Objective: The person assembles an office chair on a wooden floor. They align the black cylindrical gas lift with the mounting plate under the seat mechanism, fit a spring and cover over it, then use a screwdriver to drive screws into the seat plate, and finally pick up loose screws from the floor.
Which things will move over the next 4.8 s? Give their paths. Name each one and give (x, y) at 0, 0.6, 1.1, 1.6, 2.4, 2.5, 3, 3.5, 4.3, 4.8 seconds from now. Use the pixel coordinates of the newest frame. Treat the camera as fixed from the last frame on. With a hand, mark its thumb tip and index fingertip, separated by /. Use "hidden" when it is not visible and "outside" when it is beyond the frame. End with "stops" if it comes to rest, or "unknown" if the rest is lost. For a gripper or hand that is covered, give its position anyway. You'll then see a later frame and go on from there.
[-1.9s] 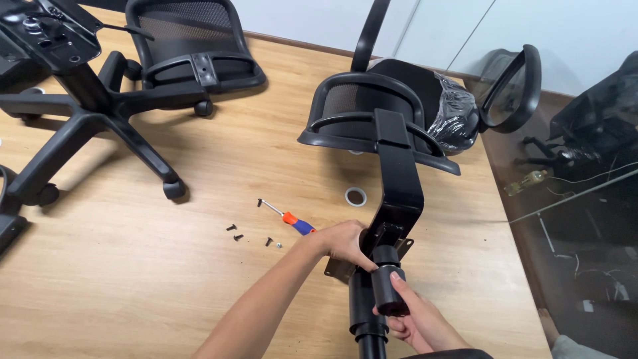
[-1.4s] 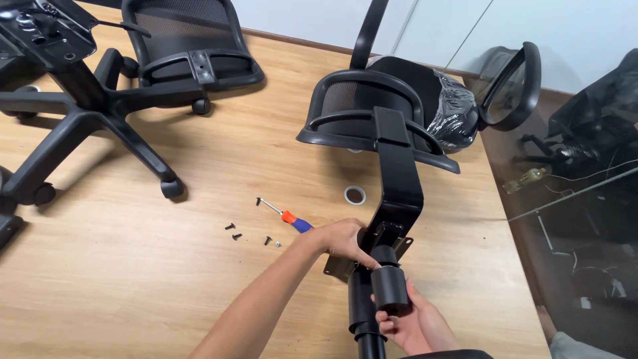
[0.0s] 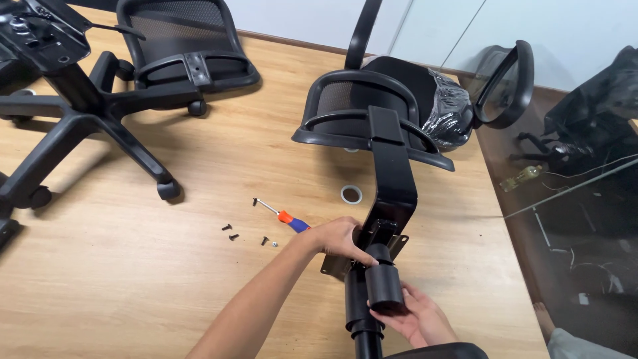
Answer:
right hand: (409, 286)/(392, 284) (410, 282)/(389, 278) (407, 280)/(383, 285) (411, 285)/(398, 280) (398, 277)/(381, 280) (407, 277)/(380, 277) (405, 279)/(395, 280) (402, 280)/(387, 285) (400, 260)/(388, 268) (405, 265)/(383, 269)

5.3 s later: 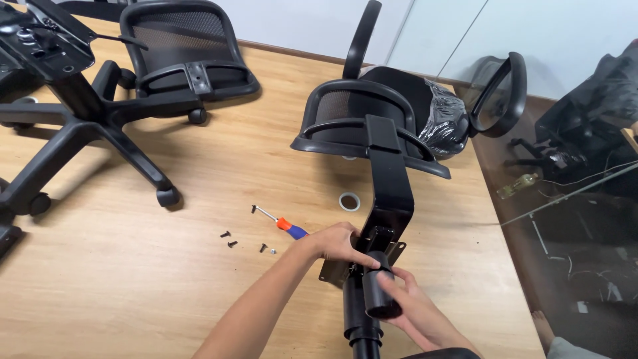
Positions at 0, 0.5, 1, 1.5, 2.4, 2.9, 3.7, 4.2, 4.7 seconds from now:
left hand: (372, 268)/(361, 249) (373, 267)/(362, 250) (373, 267)/(360, 254) (374, 266)/(359, 253) (376, 265)/(363, 252) (377, 241)/(366, 236) (376, 236)/(362, 213) (385, 248)/(375, 227) (383, 248)/(374, 218)
right hand: (393, 266)/(380, 269) (402, 276)/(382, 279) (398, 269)/(387, 274) (385, 275)/(384, 281) (397, 272)/(373, 274) (394, 270)/(368, 281) (395, 271)/(369, 278) (399, 282)/(369, 284) (391, 275)/(373, 282)

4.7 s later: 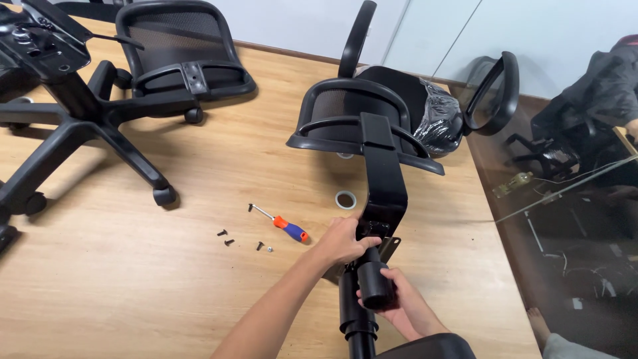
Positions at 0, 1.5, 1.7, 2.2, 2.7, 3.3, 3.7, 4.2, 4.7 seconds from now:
right hand: (386, 269)/(368, 277) (384, 264)/(379, 271) (369, 274)/(389, 263) (393, 275)/(375, 275) (377, 279)/(370, 277) (375, 278)/(374, 272) (353, 282)/(373, 271) (382, 280)/(358, 275) (378, 255)/(356, 271)

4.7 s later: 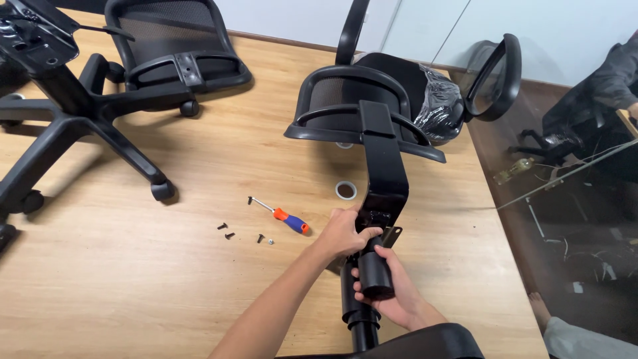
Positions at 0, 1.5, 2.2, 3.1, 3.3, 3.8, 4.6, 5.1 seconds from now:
right hand: (381, 246)/(360, 262) (395, 252)/(364, 261) (391, 257)/(359, 260) (389, 258)/(360, 264) (391, 259)/(360, 263) (386, 251)/(364, 259) (402, 260)/(368, 268) (393, 264)/(376, 270)

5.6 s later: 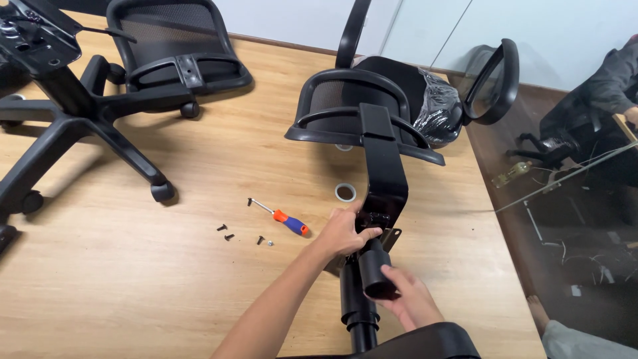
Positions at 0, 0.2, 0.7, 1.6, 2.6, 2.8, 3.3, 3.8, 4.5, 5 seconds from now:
left hand: (378, 233)/(367, 209) (378, 232)/(366, 208) (378, 231)/(367, 207) (371, 237)/(362, 265) (378, 232)/(388, 256) (379, 234)/(391, 255) (351, 227)/(380, 243) (349, 232)/(387, 245) (359, 235)/(385, 242) (362, 238)/(386, 246)
right hand: (384, 267)/(384, 267) (398, 269)/(381, 276) (395, 266)/(368, 266) (379, 260)/(365, 268) (381, 259)/(385, 257) (379, 259)/(383, 257) (384, 254)/(383, 252) (381, 255)/(382, 257) (377, 271)/(388, 281) (390, 266)/(367, 291)

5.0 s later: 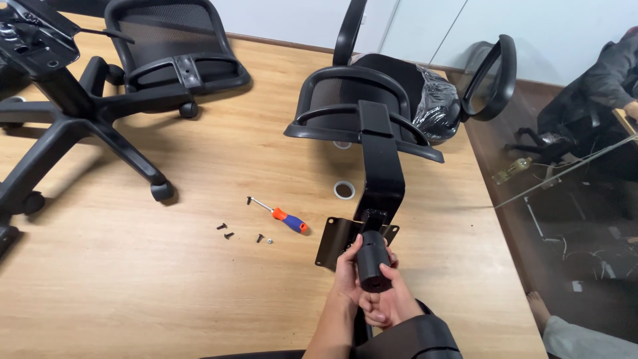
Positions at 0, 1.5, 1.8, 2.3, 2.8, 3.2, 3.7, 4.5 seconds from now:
right hand: (387, 261)/(364, 286) (387, 261)/(368, 280) (371, 271)/(385, 276) (362, 275)/(388, 268) (374, 264)/(387, 272) (390, 258)/(370, 287) (371, 258)/(373, 263) (385, 255)/(367, 273)

